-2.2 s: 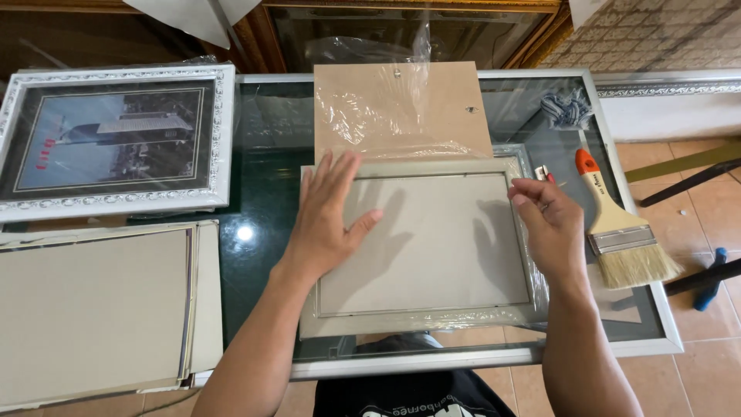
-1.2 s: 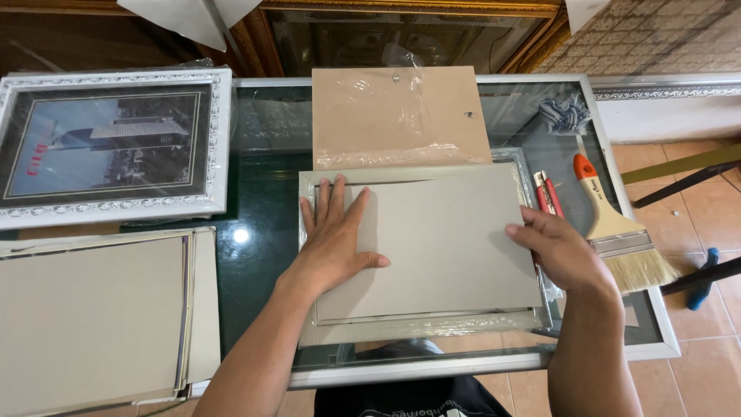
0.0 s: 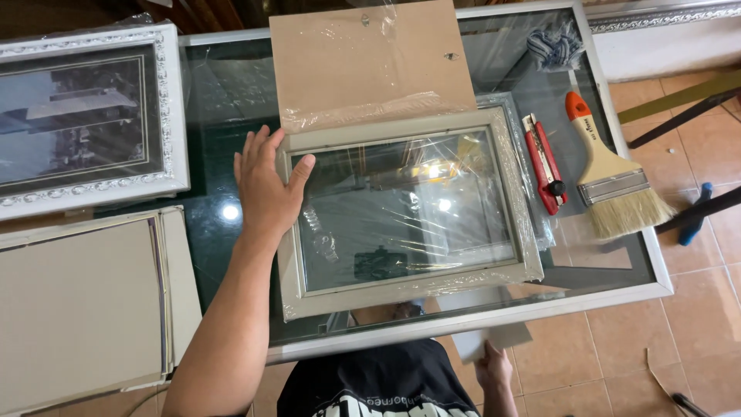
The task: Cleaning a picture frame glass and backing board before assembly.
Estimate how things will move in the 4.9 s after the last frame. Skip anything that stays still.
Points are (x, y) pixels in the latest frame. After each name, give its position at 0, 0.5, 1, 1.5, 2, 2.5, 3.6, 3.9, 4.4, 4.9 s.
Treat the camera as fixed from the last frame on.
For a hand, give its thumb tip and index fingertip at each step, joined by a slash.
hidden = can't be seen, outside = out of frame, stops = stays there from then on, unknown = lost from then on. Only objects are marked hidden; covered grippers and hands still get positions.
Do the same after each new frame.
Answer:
wide paintbrush with orange-tipped handle: (606, 166) (606, 166) (606, 166) (606, 166) (602, 175) (667, 132) (433, 213) (500, 231) (618, 246) (330, 209)
left hand: (313, 158)/(281, 130) (310, 154)/(282, 128) (292, 153)/(275, 130) (276, 141)/(271, 147) (274, 144)/(270, 147) (276, 141)/(271, 147) (286, 139)/(277, 146) (287, 139)/(277, 147) (284, 141)/(276, 147) (282, 143)/(278, 144)
right hand: (492, 341)/(491, 333) (484, 286)/(487, 280) (561, 308)/(567, 299) (605, 214)/(654, 182) (581, 197)/(621, 164) (640, 132)/(652, 111) (417, 227)/(410, 183) (457, 237)/(460, 188) (573, 255)/(575, 208) (344, 226)/(307, 200)

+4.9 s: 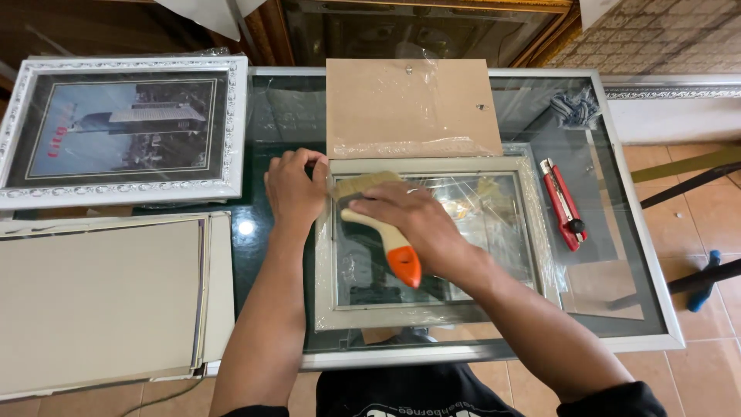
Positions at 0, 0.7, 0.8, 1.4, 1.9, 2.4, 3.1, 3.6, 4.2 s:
wide paintbrush with orange-tipped handle: (377, 220) (427, 241) (440, 296) (480, 238) (541, 205) (612, 279) (525, 267) (392, 268) (452, 223)
left hand: (325, 161)/(321, 162) (366, 168)/(357, 162) (367, 168)/(357, 162) (428, 167)/(409, 161) (472, 176)/(454, 166) (449, 160)/(434, 156) (337, 155)/(326, 163) stops
right hand: (383, 238)/(355, 211) (426, 261)/(405, 233) (449, 299)/(414, 277) (477, 250)/(461, 225) (529, 224)/(519, 200) (583, 288)/(578, 252) (501, 267)/(497, 239) (382, 275)/(376, 246) (431, 225)/(433, 192)

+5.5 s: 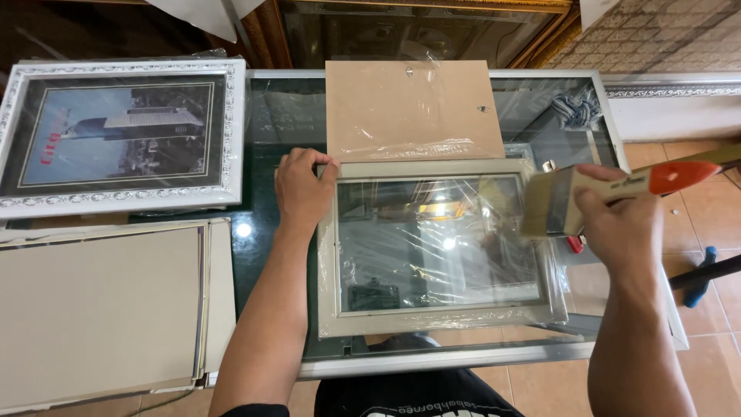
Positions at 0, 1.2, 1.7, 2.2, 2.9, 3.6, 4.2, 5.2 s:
wide paintbrush with orange-tipped handle: (604, 192) (583, 270) (492, 240) (413, 257) (570, 230) (488, 237) (486, 246) (530, 243)
right hand: (573, 191)/(573, 171) (566, 268)/(555, 247) (469, 242)/(467, 212) (396, 261)/(393, 231) (547, 225)/(548, 202) (466, 239)/(463, 211) (469, 248)/(462, 223) (510, 239)/(507, 216)

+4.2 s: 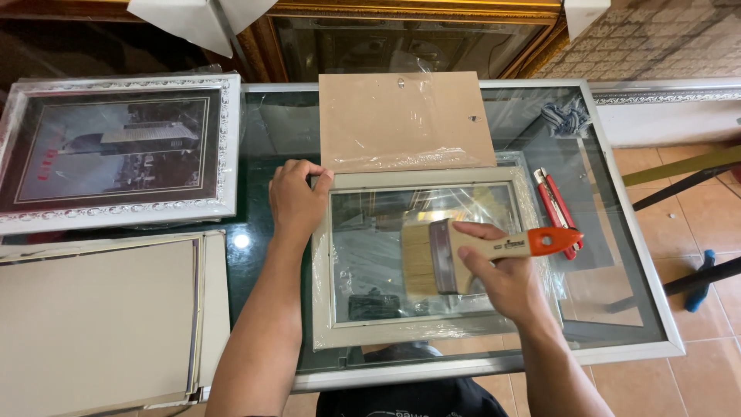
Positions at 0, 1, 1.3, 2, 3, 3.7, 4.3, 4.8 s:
wide paintbrush with orange-tipped handle: (479, 251) (524, 249) (549, 242) (386, 214) (423, 229) (510, 200) (380, 225) (442, 316)
right hand: (462, 254)/(456, 229) (503, 244)/(501, 221) (527, 236)/(525, 214) (381, 216)/(377, 192) (412, 231)/(407, 199) (504, 199)/(493, 177) (382, 244)/(367, 212) (431, 341)/(412, 315)

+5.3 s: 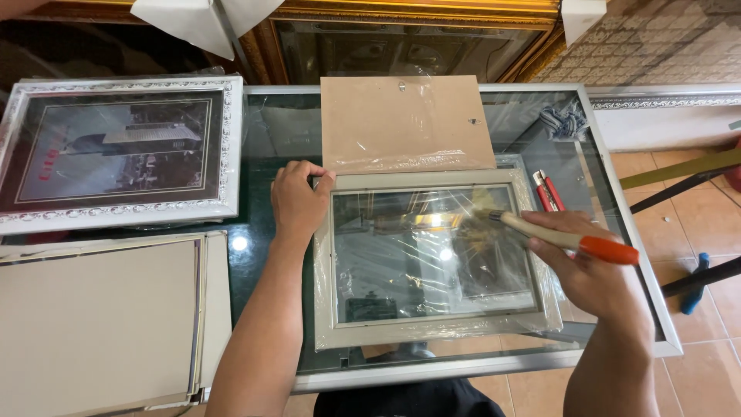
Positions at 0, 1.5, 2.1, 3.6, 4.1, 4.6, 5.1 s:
wide paintbrush with orange-tipped handle: (544, 233) (511, 196) (407, 280) (445, 210) (414, 222) (381, 259) (618, 257)
right hand: (528, 242)/(527, 216) (494, 195)/(492, 178) (404, 280)/(399, 257) (438, 238)/(426, 215) (411, 249)/(397, 228) (378, 281)/(352, 268) (572, 253)/(571, 235)

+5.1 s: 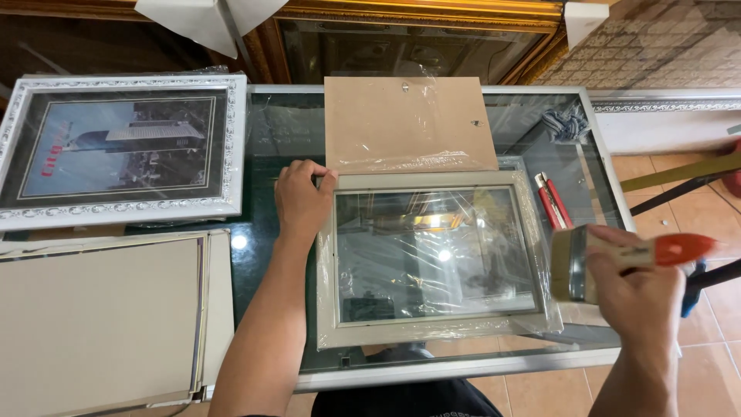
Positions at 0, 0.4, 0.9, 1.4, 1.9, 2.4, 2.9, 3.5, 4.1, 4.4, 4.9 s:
wide paintbrush with orange-tipped handle: (619, 259) (388, 286) (403, 237) (578, 216) (416, 200) (438, 228) (417, 222) (451, 252) (565, 309) (492, 239) (401, 235)
left hand: (335, 172)/(326, 176) (334, 172)/(324, 176) (336, 172)/(325, 176) (334, 173)/(324, 176) (333, 171)/(324, 175) (329, 167)/(323, 176) (346, 177)/(329, 175) (347, 179)/(328, 176) (346, 178)/(326, 176) (396, 194)/(375, 157) (408, 225)/(413, 214)
right hand: (574, 255)/(573, 237) (384, 287)/(376, 270) (419, 240)/(424, 230) (550, 209)/(544, 198) (411, 191)/(407, 178) (437, 238)/(434, 211) (409, 249)/(397, 230) (450, 257)/(440, 239) (555, 314)/(534, 290) (495, 240)/(487, 198) (507, 186)/(512, 163)

